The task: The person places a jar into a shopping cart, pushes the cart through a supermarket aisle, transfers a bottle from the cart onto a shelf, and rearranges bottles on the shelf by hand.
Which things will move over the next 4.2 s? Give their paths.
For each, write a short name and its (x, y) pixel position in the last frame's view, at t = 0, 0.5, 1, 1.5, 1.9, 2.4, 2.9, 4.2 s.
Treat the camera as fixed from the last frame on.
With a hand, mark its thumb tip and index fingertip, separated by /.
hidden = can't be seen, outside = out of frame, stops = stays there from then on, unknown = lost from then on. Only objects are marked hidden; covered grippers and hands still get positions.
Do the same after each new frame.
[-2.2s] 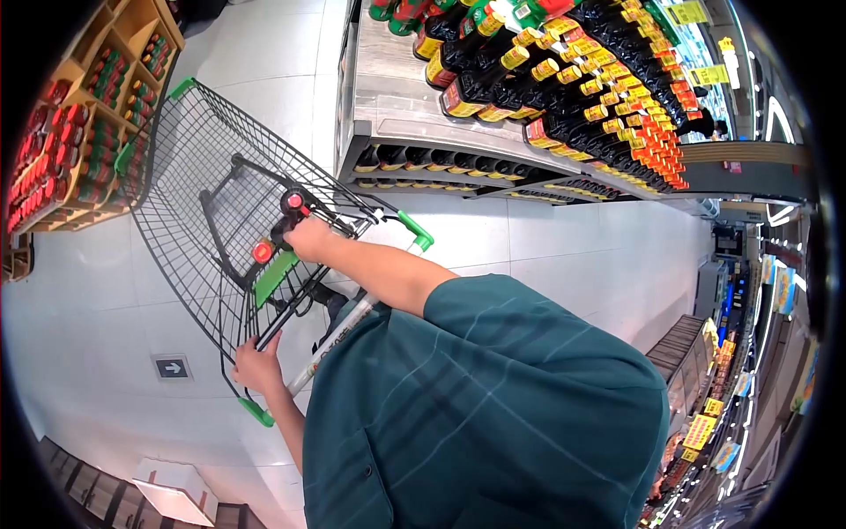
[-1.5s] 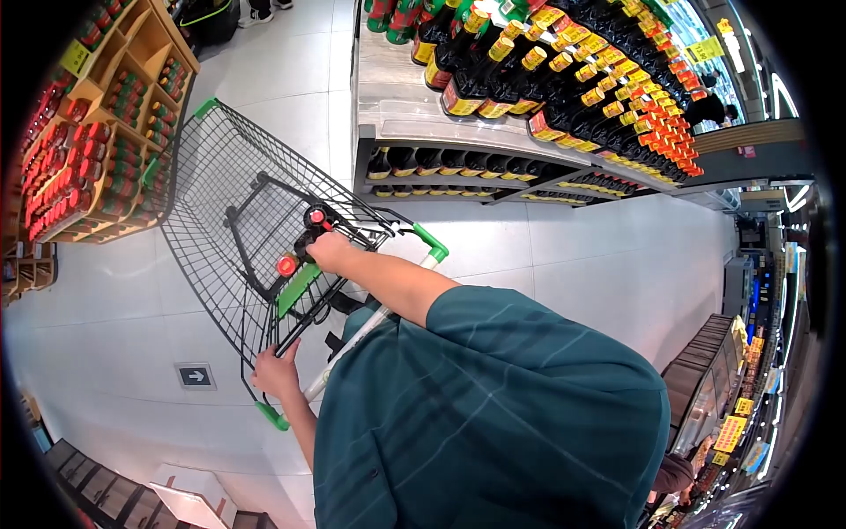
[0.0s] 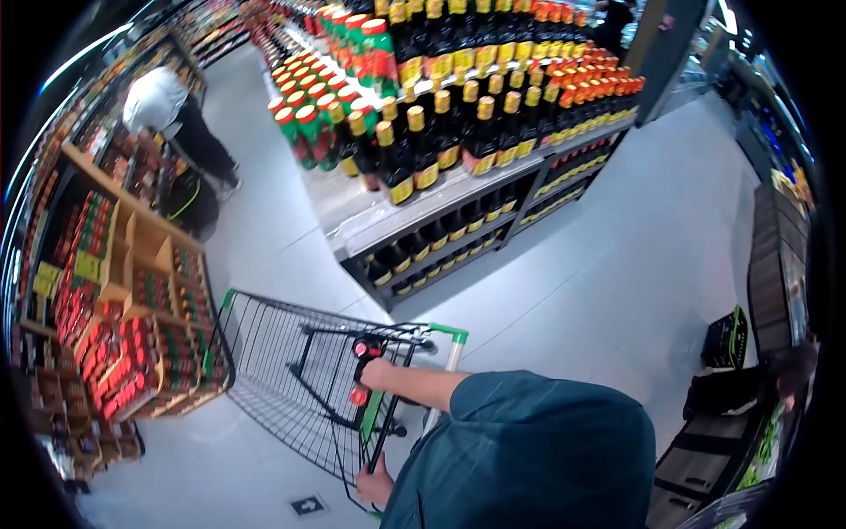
dark soy sauce bottle with yellow label: (364, 370) (398, 387) hidden hidden hidden (419, 393) (412, 396) (407, 394)
left hand: (381, 455)/(368, 467) (425, 468)/(415, 480) (435, 470)/(426, 482) (439, 470)/(429, 482) (444, 477)/(436, 488) (443, 477)/(434, 486) (439, 473)/(426, 484) (429, 469)/(400, 476)
right hand: (373, 385)/(374, 385) (409, 399)/(409, 399) (426, 409)/(422, 410) (435, 411)/(431, 410) (429, 409)/(427, 408) (426, 407)/(426, 406) (422, 398)/(422, 396) (406, 389)/(400, 387)

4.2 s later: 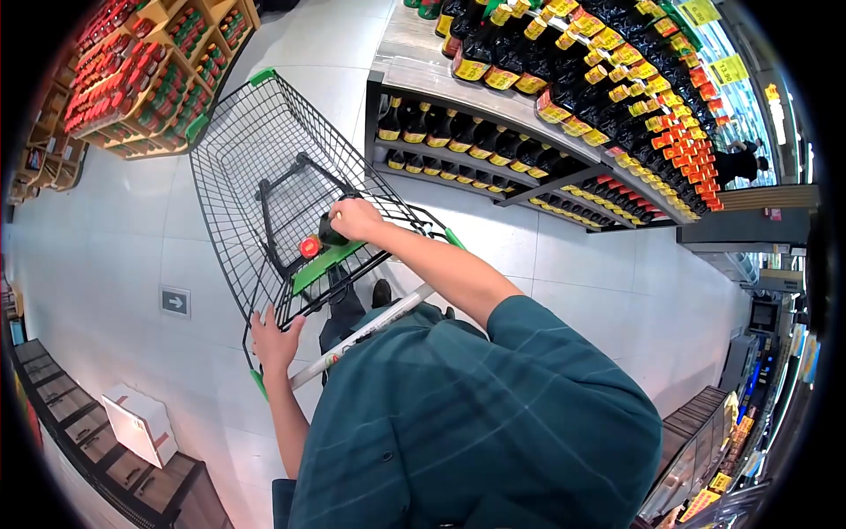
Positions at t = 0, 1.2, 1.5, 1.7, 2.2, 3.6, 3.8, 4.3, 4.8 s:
dark soy sauce bottle with yellow label: (334, 229) (364, 170) (381, 163) (422, 153) (557, 77) (547, 86) stops
left hand: (298, 316)/(268, 306) (290, 187)/(323, 179) (307, 171)/(330, 164) (349, 150)/(374, 143) (446, 155)/(446, 154) (458, 173)/(456, 172) (460, 171)/(459, 170) (459, 166)/(458, 165) (458, 164)/(456, 164)
right hand: (336, 223)/(333, 219) (403, 88)/(408, 104) (427, 75)/(428, 89) (478, 62)/(481, 79) (582, 31)/(587, 45) (556, 53)/(558, 59) (561, 52)/(562, 49) (557, 25)/(554, 8) (530, 42)/(531, 31)

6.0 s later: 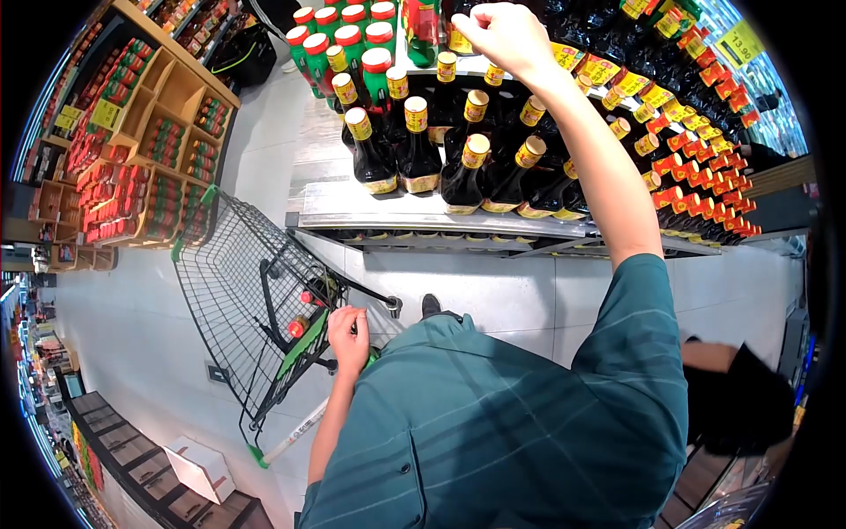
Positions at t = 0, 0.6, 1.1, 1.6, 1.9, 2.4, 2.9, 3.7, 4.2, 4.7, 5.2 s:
green bottle with red cap: (378, 83) (378, 83) (378, 83) (378, 83) (378, 83) (378, 83) (378, 83) (378, 83) (378, 83) (422, 85) (425, 91)
left hand: (362, 314)/(362, 312) (361, 307)/(361, 306) (361, 304)/(362, 302) (360, 304)/(362, 299) (345, 314)/(347, 296) (344, 321)/(347, 306) (331, 320)/(336, 307) (297, 312)/(302, 303) (298, 299)/(294, 290) (295, 274)/(291, 272) (301, 282)/(294, 281)
right hand: (458, 19)/(480, 34) (438, 24)/(456, 35) (444, 63)/(465, 69) (476, 128)/(496, 133) (477, 97)/(493, 100) (386, 287)/(393, 285) (367, 350)/(369, 339) (315, 336)/(320, 320) (401, 83)/(403, 66) (426, 77)/(421, 64) (437, 87)/(432, 77)

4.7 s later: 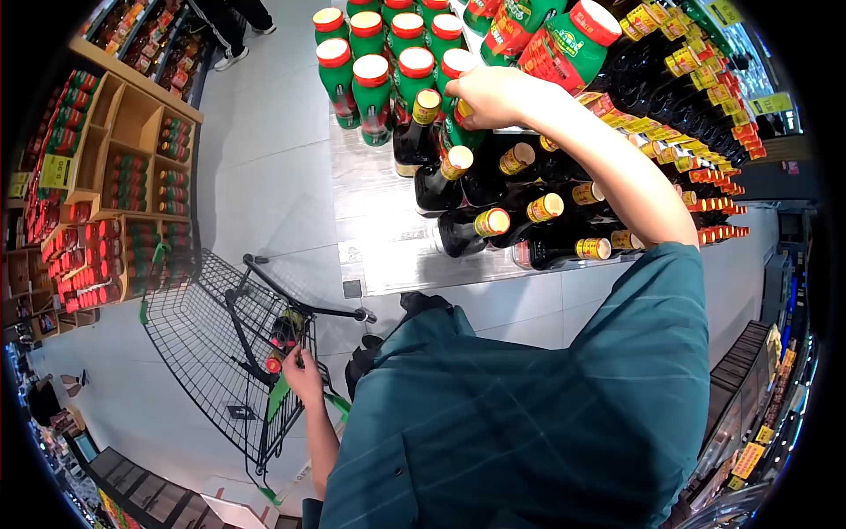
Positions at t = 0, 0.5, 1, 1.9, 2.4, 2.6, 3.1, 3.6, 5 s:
green bottle with red cap: (461, 127) (458, 130) (458, 129) (460, 125) (486, 109) (517, 71) outside (383, 113) (417, 133)
dark soy sauce bottle with yellow label: (415, 140) (415, 140) (415, 140) (421, 128) (417, 127) (413, 126) (443, 120) (455, 122) (455, 122)
left hand: (305, 351)/(298, 347) (312, 356)/(302, 352) (348, 257)/(336, 238) (434, 124)/(415, 109) (435, 126)/(415, 112) (433, 139)/(414, 121) (455, 138)/(435, 118) (394, 185)/(384, 176) (411, 185)/(399, 167)
right hand: (473, 120)/(460, 96) (479, 130)/(468, 111) (477, 141)/(470, 113) (477, 134)/(471, 114) (521, 96)/(509, 75) (551, 49)/(557, 41) outside (411, 85)/(391, 51) (525, 167)/(528, 146)

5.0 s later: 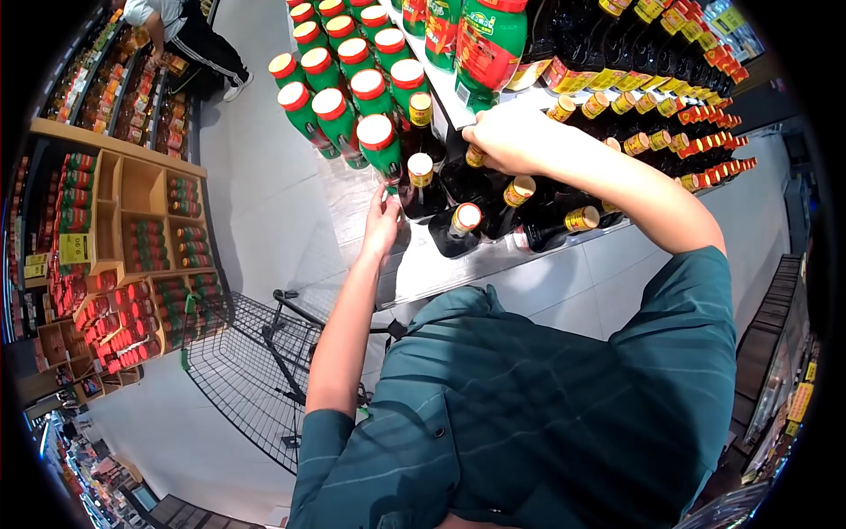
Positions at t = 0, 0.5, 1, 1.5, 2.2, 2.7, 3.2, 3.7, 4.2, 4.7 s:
dark soy sauce bottle with yellow label: (456, 229) (456, 229) (456, 229) (456, 229) (457, 227) (473, 256) stops
left hand: (397, 199)/(384, 183) (403, 197)/(395, 193) (406, 199)/(397, 192) (405, 210)/(399, 206) (470, 238)/(454, 213) (483, 266)/(473, 243) (489, 271)/(482, 245) (458, 270)/(457, 230) (388, 191)/(373, 160) (422, 123)/(410, 95)
right hand: (488, 156)/(486, 135) (474, 162)/(482, 144) (470, 157)/(476, 139) (503, 178)/(505, 137) (513, 197)/(513, 178) (514, 198)/(512, 178) (511, 194)/(509, 176) (502, 155)/(504, 122) (477, 160)/(471, 133) (474, 161)/(473, 138)

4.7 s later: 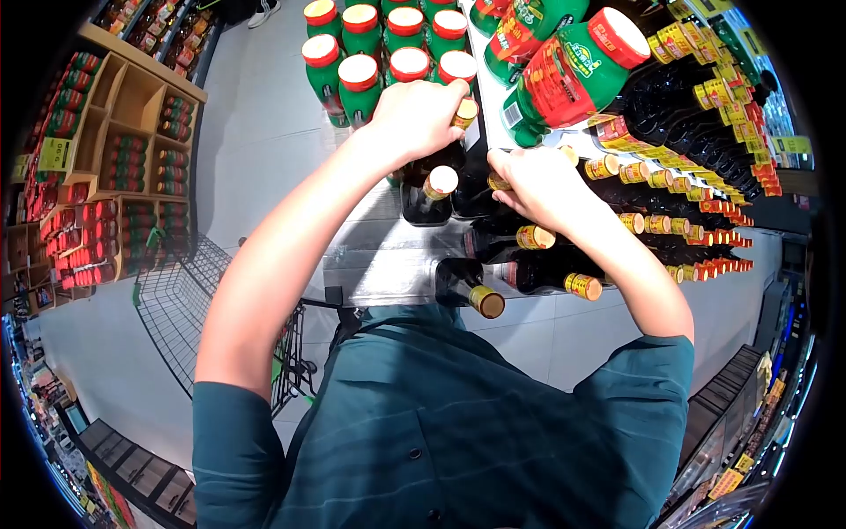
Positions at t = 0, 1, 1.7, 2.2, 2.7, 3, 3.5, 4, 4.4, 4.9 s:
green bottle with red cap: (406, 156) (406, 156) (404, 132) (389, 141) (379, 144) stops
dark soy sauce bottle with yellow label: (453, 132) (446, 139) (449, 134) (429, 144) (417, 147) (424, 139) stops
left hand: (458, 131)/(456, 96) (458, 131)/(449, 104) (434, 143)/(430, 92) (407, 144)/(384, 108) (398, 147)/(373, 107) (395, 151)/(360, 101) (386, 232)/(360, 193) (396, 246)/(382, 214) (423, 300)/(429, 249) (443, 313)/(446, 253)
right hand: (500, 192)/(508, 170) (495, 190)/(510, 170) (480, 159)/(493, 117) (431, 124)/(449, 107) (420, 131)/(435, 108) (493, 179)/(497, 144) (501, 186)/(509, 167) (509, 190)/(519, 151) (532, 249)/(543, 227) (537, 245)/(548, 226)

